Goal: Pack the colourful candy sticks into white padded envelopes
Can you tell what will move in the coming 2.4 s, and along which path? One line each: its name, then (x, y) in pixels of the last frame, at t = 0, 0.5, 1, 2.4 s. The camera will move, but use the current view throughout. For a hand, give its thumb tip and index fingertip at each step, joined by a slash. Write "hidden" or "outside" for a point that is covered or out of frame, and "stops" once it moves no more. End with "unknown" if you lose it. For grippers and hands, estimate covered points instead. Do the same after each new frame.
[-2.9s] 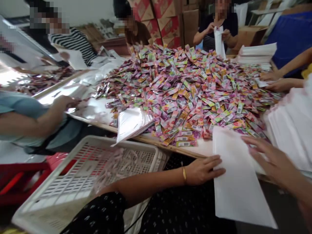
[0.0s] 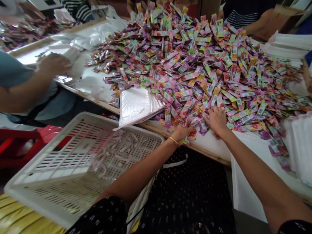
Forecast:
bunch of colourful candy sticks: (188, 127) (188, 126) (191, 124) (210, 130)
left hand: (200, 128)/(195, 128) (196, 127)/(192, 130) (200, 123)/(197, 124) (220, 130)/(214, 130)
right hand: (204, 117)/(208, 113) (207, 121)/(209, 120) (208, 125)/(215, 122) unknown

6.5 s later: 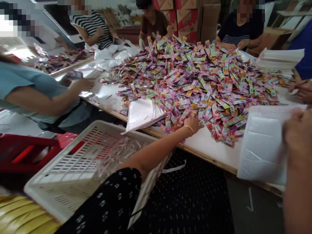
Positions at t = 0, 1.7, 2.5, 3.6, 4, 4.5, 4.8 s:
bunch of colourful candy sticks: (200, 124) (193, 117) (211, 130) (222, 132) (225, 134) (224, 139) (224, 146)
left hand: (205, 125)/(197, 122) (199, 122)/(196, 120) (214, 130)/(206, 134) (223, 137)/(214, 137) (228, 138)/(225, 137) (223, 147)/(222, 138) (182, 138)/(182, 132)

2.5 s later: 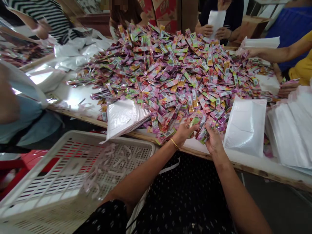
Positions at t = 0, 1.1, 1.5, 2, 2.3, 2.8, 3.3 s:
bunch of colourful candy sticks: (200, 125) (211, 127) (213, 127) (213, 133) (214, 140) (216, 139) (208, 137)
left hand: (202, 125)/(195, 130) (212, 132)/(204, 132) (217, 131)/(214, 131) (213, 141)/(211, 132) (172, 138)/(171, 131) (182, 121)/(177, 124) (198, 121)/(198, 126)
right hand: (206, 123)/(206, 121) (232, 123)/(217, 116) (222, 126)/(215, 123) (210, 129)/(211, 127) (211, 131)/(214, 132) (214, 130)/(215, 134) (210, 126)/(210, 127)

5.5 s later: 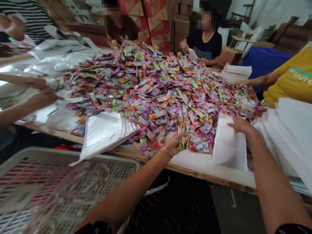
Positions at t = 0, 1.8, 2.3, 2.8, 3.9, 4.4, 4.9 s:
white padded envelope: (230, 143) hidden hidden (214, 156) (217, 153) (194, 157) (198, 157)
bunch of colourful candy sticks: (184, 138) (231, 138) (224, 135) (220, 140) hidden hidden hidden
left hand: (190, 132)/(187, 134) (229, 149)/(228, 125) (226, 146)/(221, 137) (215, 150)/(216, 146) unknown

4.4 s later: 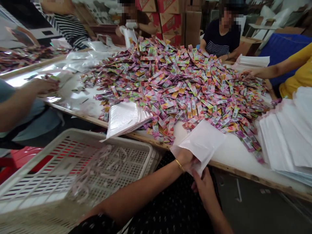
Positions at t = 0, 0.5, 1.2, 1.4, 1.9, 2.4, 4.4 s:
white padded envelope: (201, 144) (205, 144) (213, 155) (215, 157) (211, 156) (221, 145) hidden
left hand: (200, 145)/(208, 154) (207, 152)/(211, 150) (172, 176)/(169, 180) (157, 167)/(157, 171) (193, 160)/(203, 160) (202, 148)/(195, 149) (188, 119)/(191, 121)
right hand: (194, 169)/(197, 169) (196, 169)/(195, 172) (227, 176)/(227, 183) (234, 183)/(232, 189) (225, 172)/(213, 165) (227, 163)/(224, 164) (253, 138)/(247, 139)

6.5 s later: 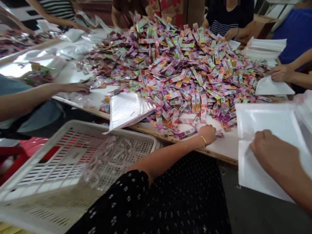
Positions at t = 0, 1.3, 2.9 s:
bunch of colourful candy sticks: (218, 133) (194, 127) (186, 113)
left hand: (213, 135)/(211, 132) (200, 127)/(201, 126) (196, 116)/(193, 116)
right hand: (258, 141)/(257, 142) (204, 128)/(203, 129) (200, 111)/(200, 111)

